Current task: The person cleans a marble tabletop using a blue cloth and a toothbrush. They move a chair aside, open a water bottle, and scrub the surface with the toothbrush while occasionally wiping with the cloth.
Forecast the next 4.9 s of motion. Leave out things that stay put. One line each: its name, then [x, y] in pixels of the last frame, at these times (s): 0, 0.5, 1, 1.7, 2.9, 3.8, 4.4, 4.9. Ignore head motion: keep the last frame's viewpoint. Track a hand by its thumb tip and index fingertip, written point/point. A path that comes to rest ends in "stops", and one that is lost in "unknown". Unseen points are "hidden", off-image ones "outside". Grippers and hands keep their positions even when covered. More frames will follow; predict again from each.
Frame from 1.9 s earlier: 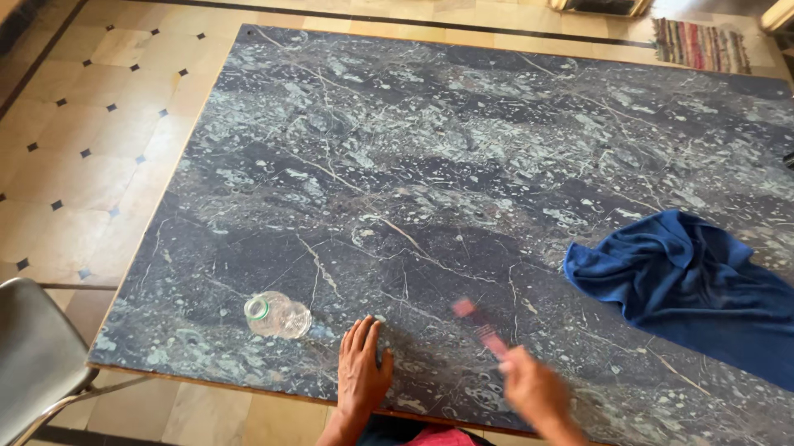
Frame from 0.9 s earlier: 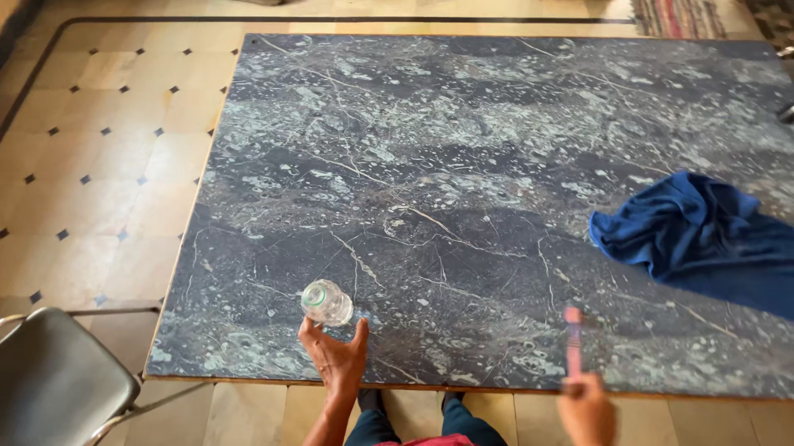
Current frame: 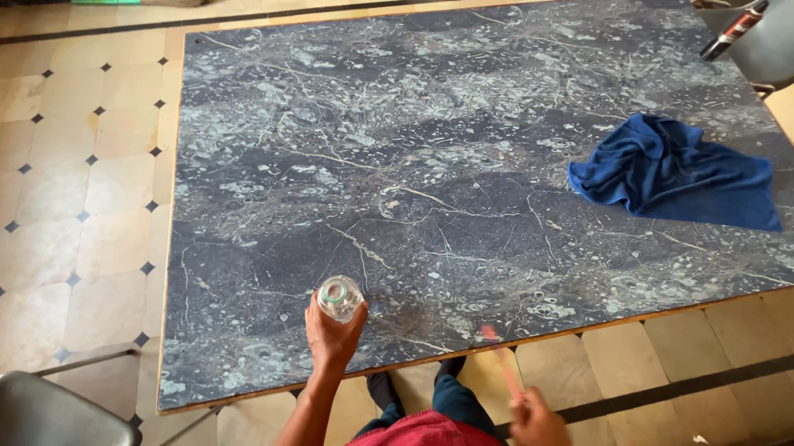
pink and purple toothbrush: [505, 363] [498, 366] [567, 327] [581, 308] [512, 287] [420, 234] [308, 287] [373, 200]
clear plastic water bottle: [339, 299] [354, 293] [408, 288] [455, 267] [412, 281] [256, 295] [207, 284] [208, 283]
left hand: [364, 305]/[332, 287] [373, 305]/[346, 279] [419, 305]/[396, 272] [467, 286]/[447, 260] [434, 292]/[400, 276] [282, 296]/[236, 290] [233, 284]/[189, 276] [233, 283]/[198, 273]
right hand: [513, 399]/[522, 398] [512, 398]/[517, 398] [579, 354]/[583, 358] [601, 343]/[600, 341] [533, 313]/[524, 299] [433, 257]/[435, 252] [329, 301]/[322, 285] [379, 228]/[379, 226]

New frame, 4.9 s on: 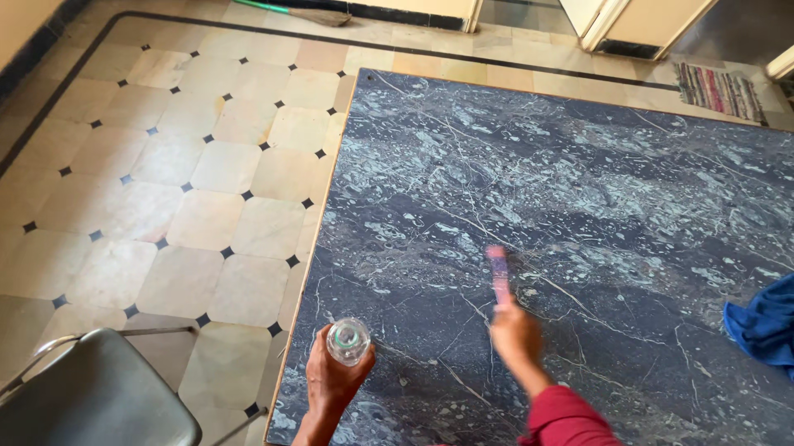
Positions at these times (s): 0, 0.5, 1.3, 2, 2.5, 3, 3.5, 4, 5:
pink and purple toothbrush: [501, 282] [532, 260] [454, 241] [379, 252] [577, 231] [540, 208] [422, 221] [447, 243] [412, 335]
clear plastic water bottle: [349, 341] [347, 337] [348, 331] [349, 330] [351, 328] [351, 319] [351, 317] [354, 323] [348, 328]
left hand: [371, 347]/[337, 325] [370, 341]/[341, 322] [373, 338]/[347, 321] [373, 335]/[347, 318] [375, 336]/[350, 321] [376, 330]/[353, 315] [377, 326]/[355, 315] [380, 331]/[356, 318] [372, 330]/[328, 303]
right hand: [502, 315]/[499, 310] [536, 286]/[535, 286] [466, 267]/[461, 257] [396, 267]/[396, 260] [569, 254]/[577, 257] [531, 231]/[535, 230] [437, 240]/[435, 232] [460, 265]/[461, 259] [433, 359]/[430, 340]

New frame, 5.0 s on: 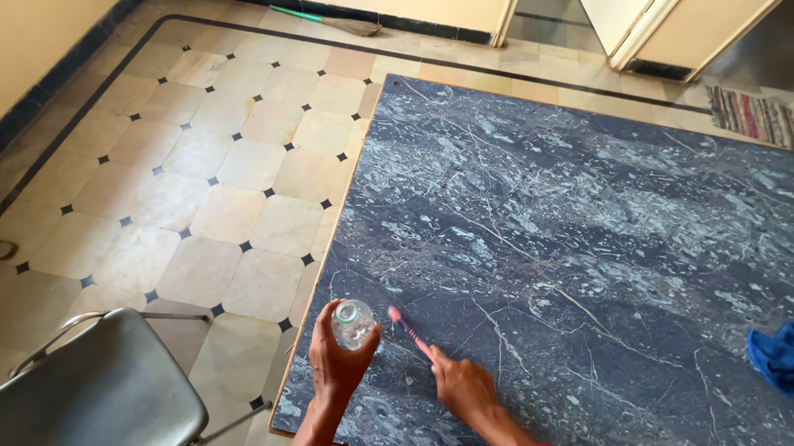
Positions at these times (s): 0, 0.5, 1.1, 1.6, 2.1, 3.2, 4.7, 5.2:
pink and purple toothbrush: [417, 339] [541, 347] [470, 364] [440, 361] [430, 362] [426, 358] [464, 336] [566, 388]
clear plastic water bottle: [354, 325] [340, 343] [376, 382] [376, 394] [383, 395] [386, 402] [371, 387] [502, 350]
left hand: [377, 329]/[336, 299] [359, 340]/[314, 306] [401, 387]/[387, 322] [392, 403]/[397, 352] [398, 402]/[404, 347] [404, 408]/[413, 362] [397, 389]/[394, 330] [513, 375]/[509, 320]
right hand: [437, 365]/[434, 346] [542, 371]/[537, 364] [471, 372]/[464, 367] [448, 372]/[443, 367] [427, 367]/[425, 358] [419, 358]/[422, 368] [460, 336]/[455, 326] [562, 368]/[558, 363]

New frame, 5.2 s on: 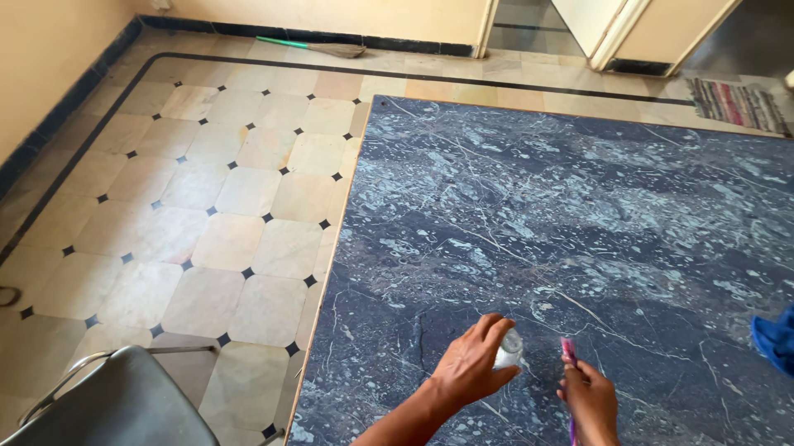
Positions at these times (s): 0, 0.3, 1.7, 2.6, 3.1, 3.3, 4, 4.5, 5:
pink and purple toothbrush: [571, 384] [560, 381] [384, 366] [389, 365] [390, 395] [325, 351] [324, 388] [372, 406] outside
clear plastic water bottle: [502, 351] [497, 342] [497, 342] [497, 342] [494, 341] [540, 350] [670, 393] stops
left hand: [514, 374]/[506, 320] [512, 390]/[488, 315] [380, 363]/[364, 375] [378, 366]/[365, 383] [376, 401]/[367, 411] [325, 367]/[322, 379] [322, 413]/[318, 426] [368, 423]/[366, 440] outside
right hand: [565, 364]/[561, 360] [573, 363]/[565, 352] [459, 406]/[461, 389] [475, 381]/[512, 368] [471, 357]/[493, 336] [509, 359]/[532, 350] [613, 396]/[668, 397] [615, 424]/[673, 417] [598, 436]/[649, 413]

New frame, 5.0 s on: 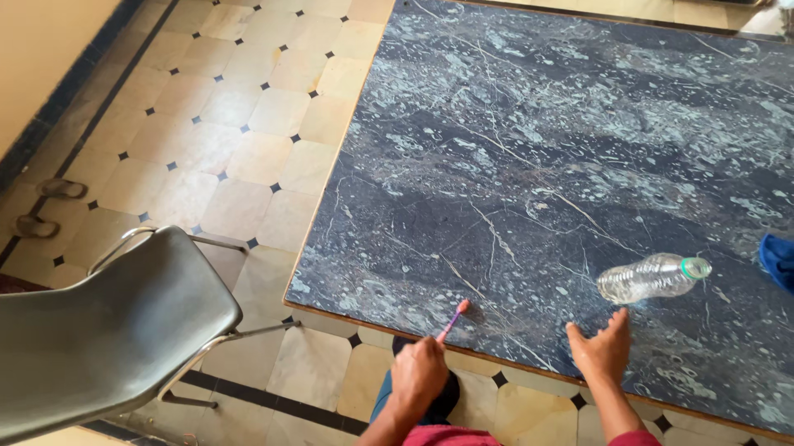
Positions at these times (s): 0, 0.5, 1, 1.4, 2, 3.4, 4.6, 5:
pink and purple toothbrush: [448, 328] [344, 307] [304, 322] [409, 349] [346, 338] [325, 302] [373, 273] [301, 209]
left hand: [433, 341]/[427, 355] [344, 315]/[343, 327] [308, 338]/[309, 348] [399, 368]/[396, 377] [346, 355]/[347, 362] [321, 317]/[324, 328] [363, 284]/[362, 299] [297, 229]/[301, 245]
right hand: [570, 325]/[627, 309] [565, 329]/[615, 310] [563, 331]/[607, 311] [562, 332]/[604, 311] [563, 331]/[604, 311] [561, 329]/[589, 311] [555, 323]/[586, 309] [543, 323]/[579, 313]

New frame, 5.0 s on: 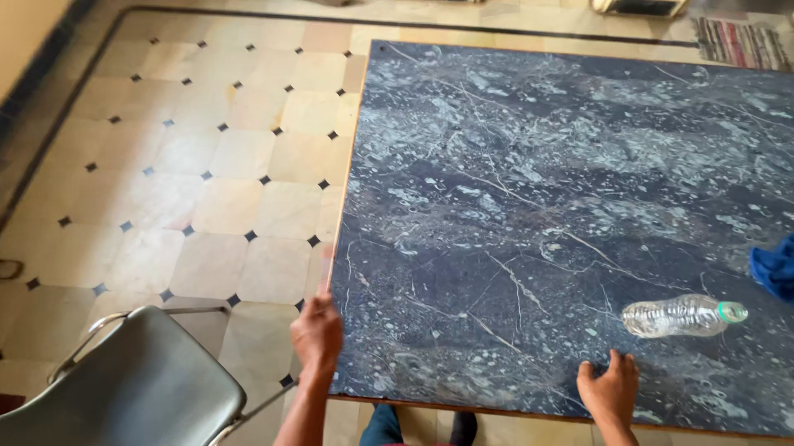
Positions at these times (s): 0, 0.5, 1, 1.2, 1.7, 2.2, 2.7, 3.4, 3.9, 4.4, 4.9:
pink and purple toothbrush: [326, 275] [359, 240] [436, 277] [390, 221] [369, 260] [340, 302] [392, 312] [474, 294] [400, 323] [474, 269] [421, 254]
left hand: [326, 299]/[330, 314] [352, 254]/[348, 269] [420, 290]/[415, 287] [384, 231]/[380, 243] [360, 270]/[352, 284] [335, 316]/[329, 331] [392, 328]/[390, 340] [374, 308]/[369, 299] [362, 307]/[343, 293] [361, 310]/[348, 300] [348, 309]/[340, 307]
right hand: [587, 359]/[618, 344] [570, 358]/[606, 350] [555, 349]/[604, 351] [552, 347]/[602, 345] [513, 328]/[550, 313] [415, 356]/[416, 317] [428, 324]/[441, 302] [477, 304]/[482, 292] [413, 331]/[414, 333] [476, 275]/[478, 280] [427, 263]/[429, 263]

